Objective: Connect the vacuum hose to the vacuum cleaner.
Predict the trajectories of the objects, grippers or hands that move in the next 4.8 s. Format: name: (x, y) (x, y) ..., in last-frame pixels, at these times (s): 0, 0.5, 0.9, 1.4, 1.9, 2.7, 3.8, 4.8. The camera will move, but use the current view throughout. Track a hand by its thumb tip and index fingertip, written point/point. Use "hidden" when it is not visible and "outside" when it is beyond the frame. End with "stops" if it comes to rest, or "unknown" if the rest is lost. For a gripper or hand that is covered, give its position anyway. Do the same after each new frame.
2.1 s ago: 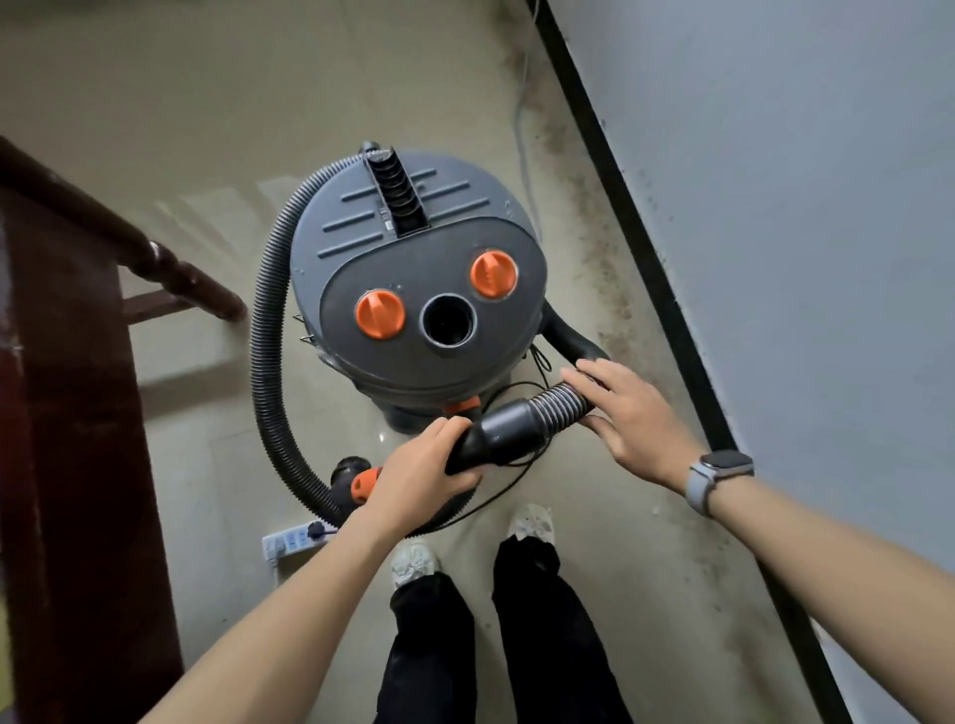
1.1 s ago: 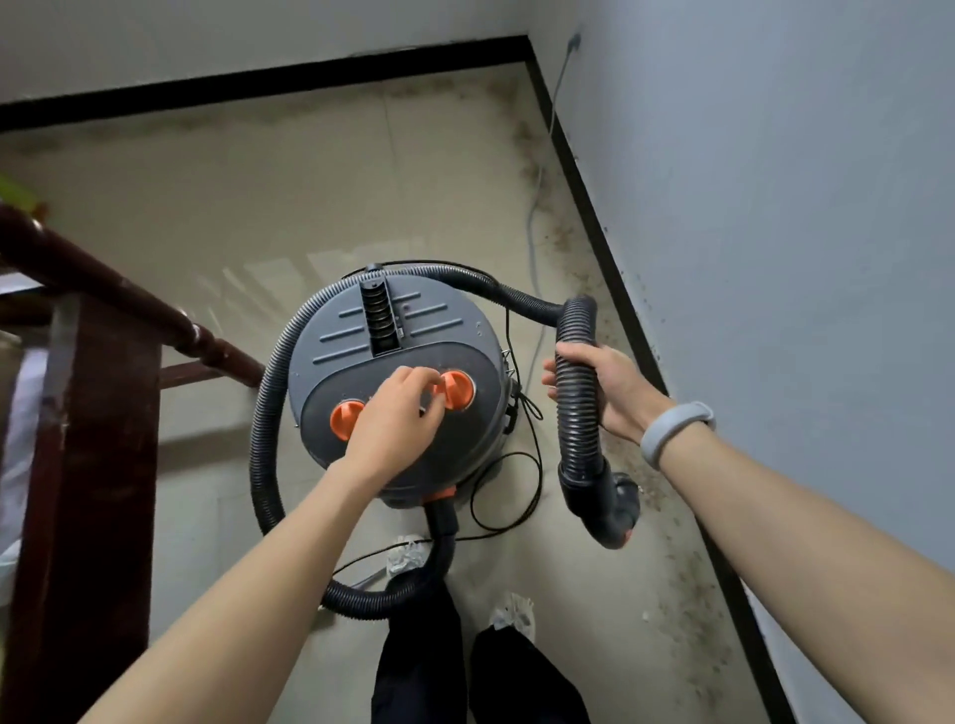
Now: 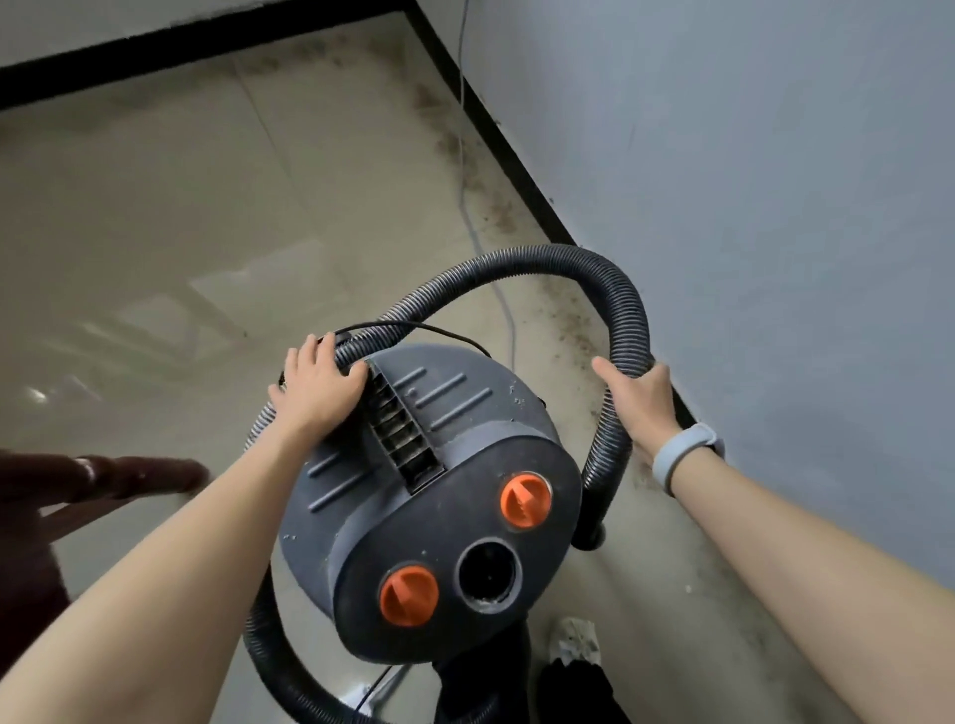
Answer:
ribbed vacuum hose with handle and brush nozzle: (448, 287) (414, 213) (346, 245) (315, 334) (274, 388) (241, 424) (217, 459) (277, 420)
black power cord: (403, 322) (318, 364) (311, 365) (309, 375) (293, 381) (299, 335) (252, 389) (275, 376)
left hand: (357, 358)/(331, 333) (294, 370)/(282, 343) (235, 410)/(238, 375) (246, 382)/(252, 364) (286, 417)/(256, 382) (238, 467)/(203, 445) (203, 496)/(174, 467) (283, 457)/(250, 448)
right hand: (593, 359)/(620, 371) (557, 312)/(592, 296) (486, 287)/(499, 231) (396, 310)/(352, 271) (293, 379)/(274, 345) (301, 333)/(311, 338) (285, 416)/(238, 377) (333, 385)/(301, 354)

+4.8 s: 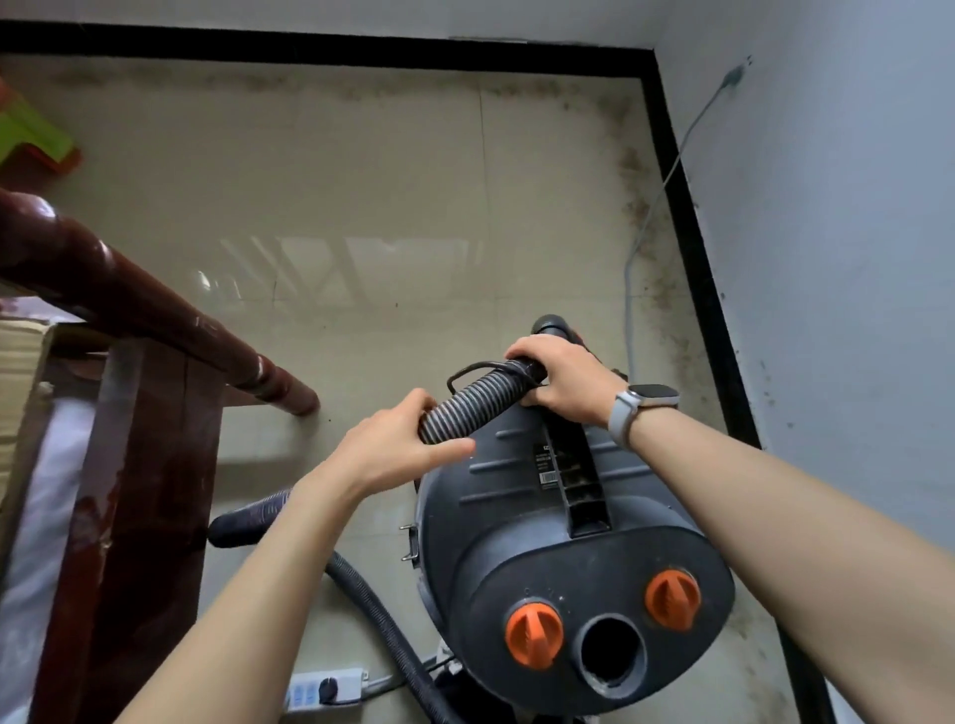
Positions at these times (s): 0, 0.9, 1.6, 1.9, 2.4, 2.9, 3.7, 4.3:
grey canister vacuum cleaner with orange knobs: (567, 555) (567, 555) (567, 555) (567, 555) (565, 543) (574, 544) (573, 552) (556, 508)
ribbed vacuum hose with handle and brush nozzle: (470, 406) (446, 467) (482, 589) (518, 715) outside outside outside outside
black power cord: (477, 366) (501, 324) (481, 369) stops
left hand: (475, 443)/(442, 421) (434, 519)/(409, 481) (495, 657)/(492, 540) outside/(521, 694) (506, 614)/(466, 547) (544, 653)/(458, 557) (544, 649)/(452, 559) (531, 606)/(455, 524)
right hand: (522, 395)/(505, 356) (542, 320)/(540, 327) (494, 382)/(508, 390) (501, 460)/(521, 459) (562, 597)/(581, 574) (617, 658)/(619, 616) (618, 557)/(626, 515) (560, 469)/(574, 434)

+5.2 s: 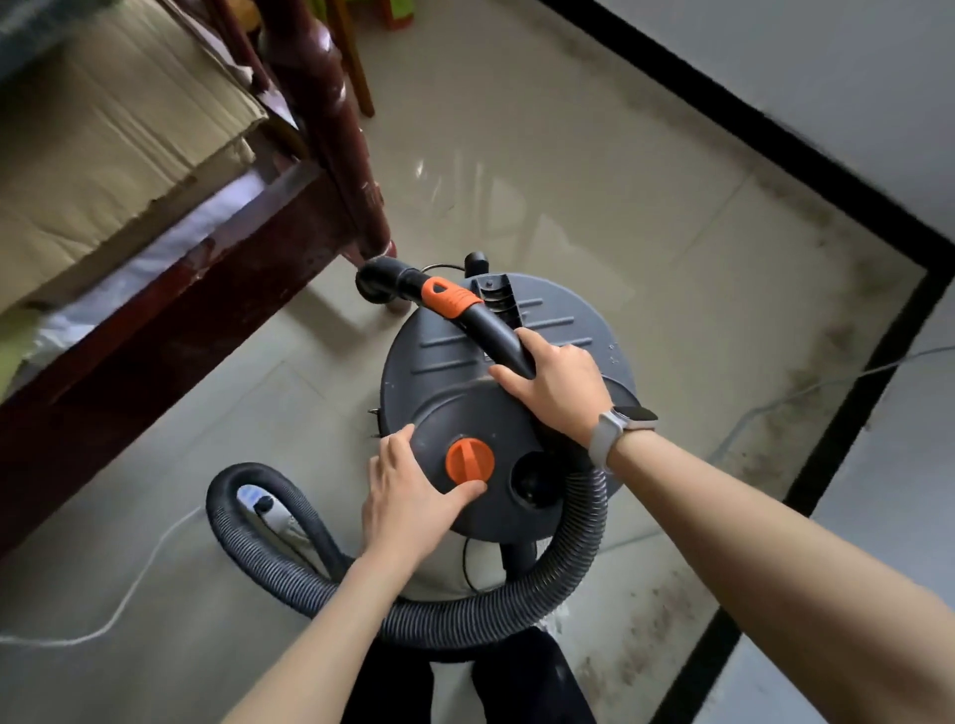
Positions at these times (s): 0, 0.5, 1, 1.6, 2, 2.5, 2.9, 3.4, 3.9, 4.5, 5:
grey canister vacuum cleaner with orange knobs: (504, 406) (517, 383) (517, 362) (479, 371) (430, 380) (395, 373) (369, 377) (350, 386) (354, 404) stops
ribbed vacuum hose with handle and brush nozzle: (463, 621) (511, 577) (600, 498) (624, 507) (584, 492) (552, 430) (546, 386) (553, 378) (659, 341) (734, 184) outside
left hand: (479, 480)/(403, 421) (511, 449)/(427, 402) (528, 427)/(446, 374) (523, 436)/(429, 429) (486, 425)/(396, 455) (455, 400)/(370, 448) (440, 379)/(376, 448) (423, 370)/(382, 453) (606, 292)/(569, 318) (726, 191)/(690, 217) outside
right hand: (489, 359)/(512, 331) (496, 335)/(511, 308) (494, 309)/(508, 291) (441, 348)/(438, 319) (367, 375)/(344, 339) (321, 371)/(292, 344) (306, 378)/(264, 363) (290, 402)/(241, 392) (466, 328)/(427, 315) (551, 92)/(504, 63) outside

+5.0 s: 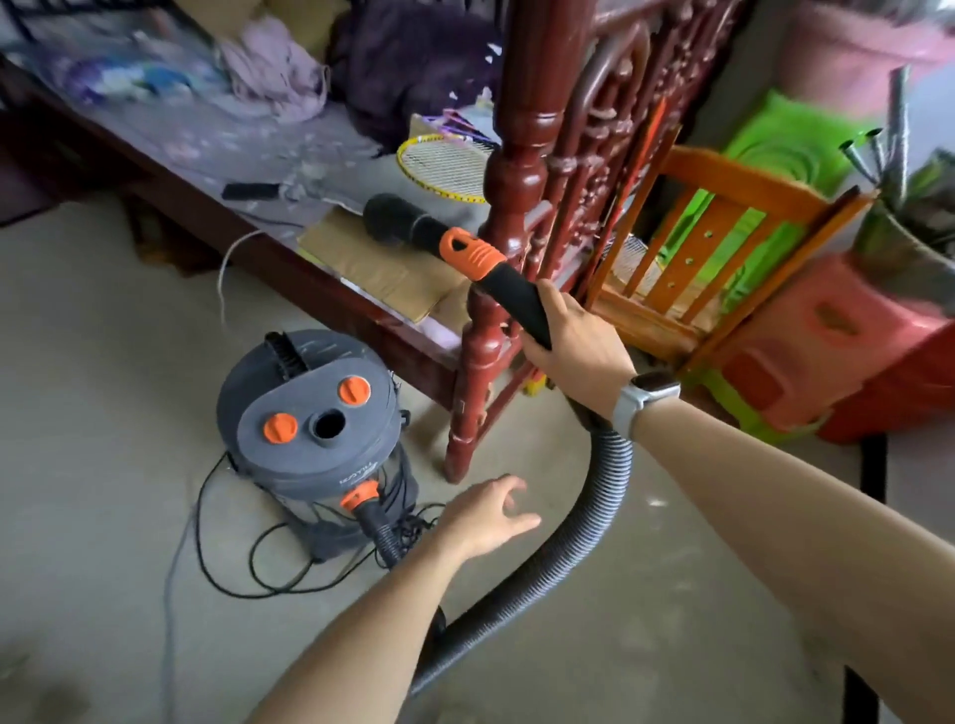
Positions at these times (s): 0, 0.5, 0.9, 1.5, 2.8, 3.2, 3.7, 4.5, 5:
ribbed vacuum hose with handle and brush nozzle: (537, 575) (545, 582) (478, 553) (445, 523) (424, 560) (446, 579) (406, 600) (417, 641) (749, 713)
left hand: (539, 512)/(525, 485) (349, 418)/(347, 414) (336, 388)/(329, 401) (363, 384)/(342, 392) (363, 380)/(345, 385) (362, 381)/(348, 383) (294, 425)/(277, 442) (343, 455)/(311, 441) (763, 501)/(748, 496)
right hand: (523, 326)/(532, 275) (485, 366)/(489, 329) (448, 392)/(452, 374) (428, 389)/(446, 381) (433, 425)/(447, 416) (453, 430)/(466, 430) (424, 451)/(438, 447) (484, 476)/(500, 473) (739, 538)/(774, 552)

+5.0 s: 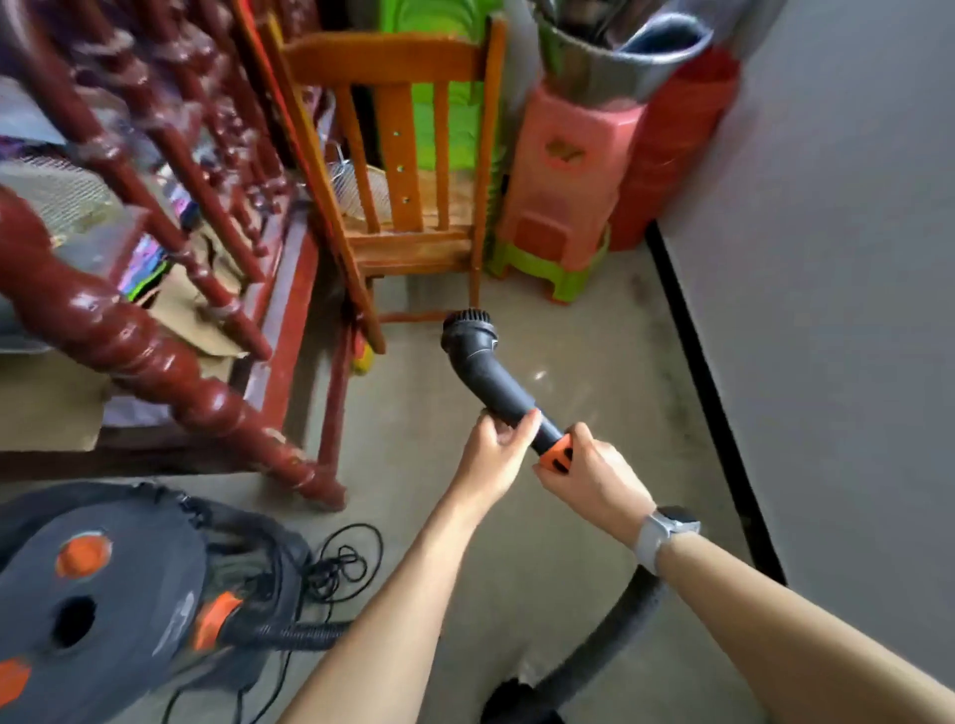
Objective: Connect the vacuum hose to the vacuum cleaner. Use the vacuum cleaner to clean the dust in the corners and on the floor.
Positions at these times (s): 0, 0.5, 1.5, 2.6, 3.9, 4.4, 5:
ribbed vacuum hose with handle and brush nozzle: (604, 634) (778, 423) (721, 202) (605, 321) (602, 291) (597, 290) (601, 282)
left hand: (533, 416)/(523, 415) (751, 159)/(748, 168) (738, 128)/(734, 134) (630, 268)/(626, 266) (610, 292)/(602, 287) (604, 292)/(596, 288) (608, 281)/(604, 281)
right hand: (536, 460)/(568, 451) (784, 322)/(810, 313) (757, 159)/(768, 154) (616, 289)/(622, 293) (619, 269)/(618, 274) (608, 267)/(607, 271) (620, 257)/(618, 262)

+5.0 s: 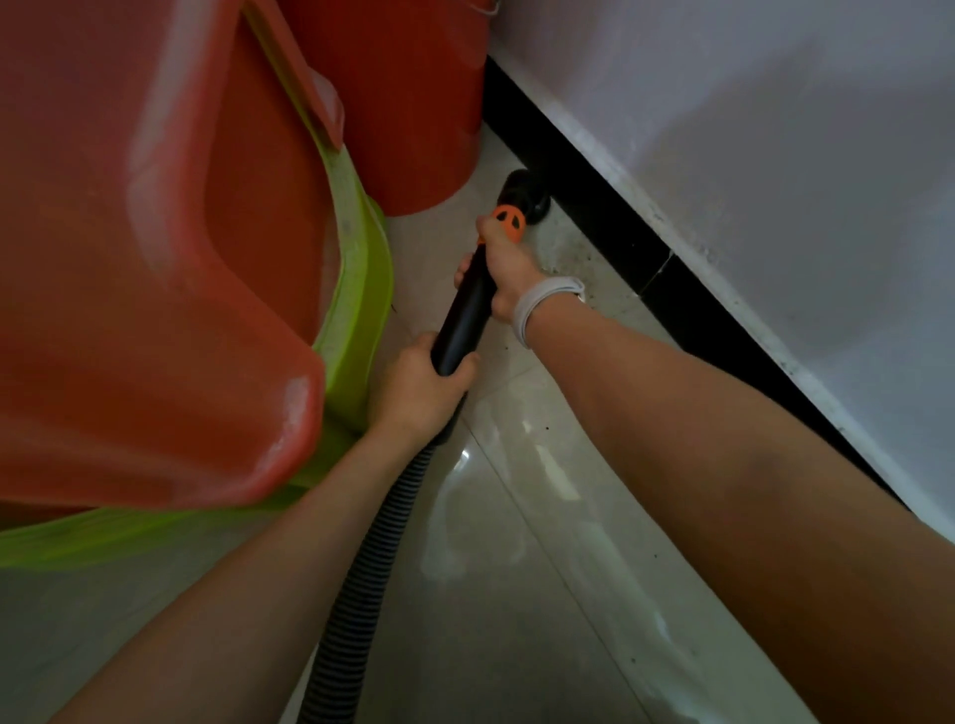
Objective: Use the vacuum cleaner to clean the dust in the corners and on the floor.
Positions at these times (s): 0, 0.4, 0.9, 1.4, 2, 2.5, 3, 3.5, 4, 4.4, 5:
ribbed vacuum hose with handle and brush nozzle: (452, 355) (466, 372) (475, 434) (484, 465) (397, 471) (395, 438) (462, 397) (458, 409) (454, 363) (436, 445) (438, 443)
left hand: (473, 350)/(456, 354) (481, 370)/(453, 369) (494, 441)/(471, 427) (503, 478)/(478, 465) (414, 473)/(390, 480) (412, 431)/(394, 458) (476, 396)/(448, 410) (474, 409)/(448, 419) (465, 362)/(439, 376) (456, 441)/(429, 464) (453, 450)/(436, 468)
right hand: (469, 228)/(471, 249) (489, 246)/(487, 271) (527, 309)/(525, 331) (542, 335)/(537, 359) (410, 339)/(409, 370) (404, 323)/(404, 356) (479, 278)/(471, 311) (480, 279)/(469, 315) (449, 243)/(447, 280) (452, 314)/(454, 344) (455, 326)/(455, 356)

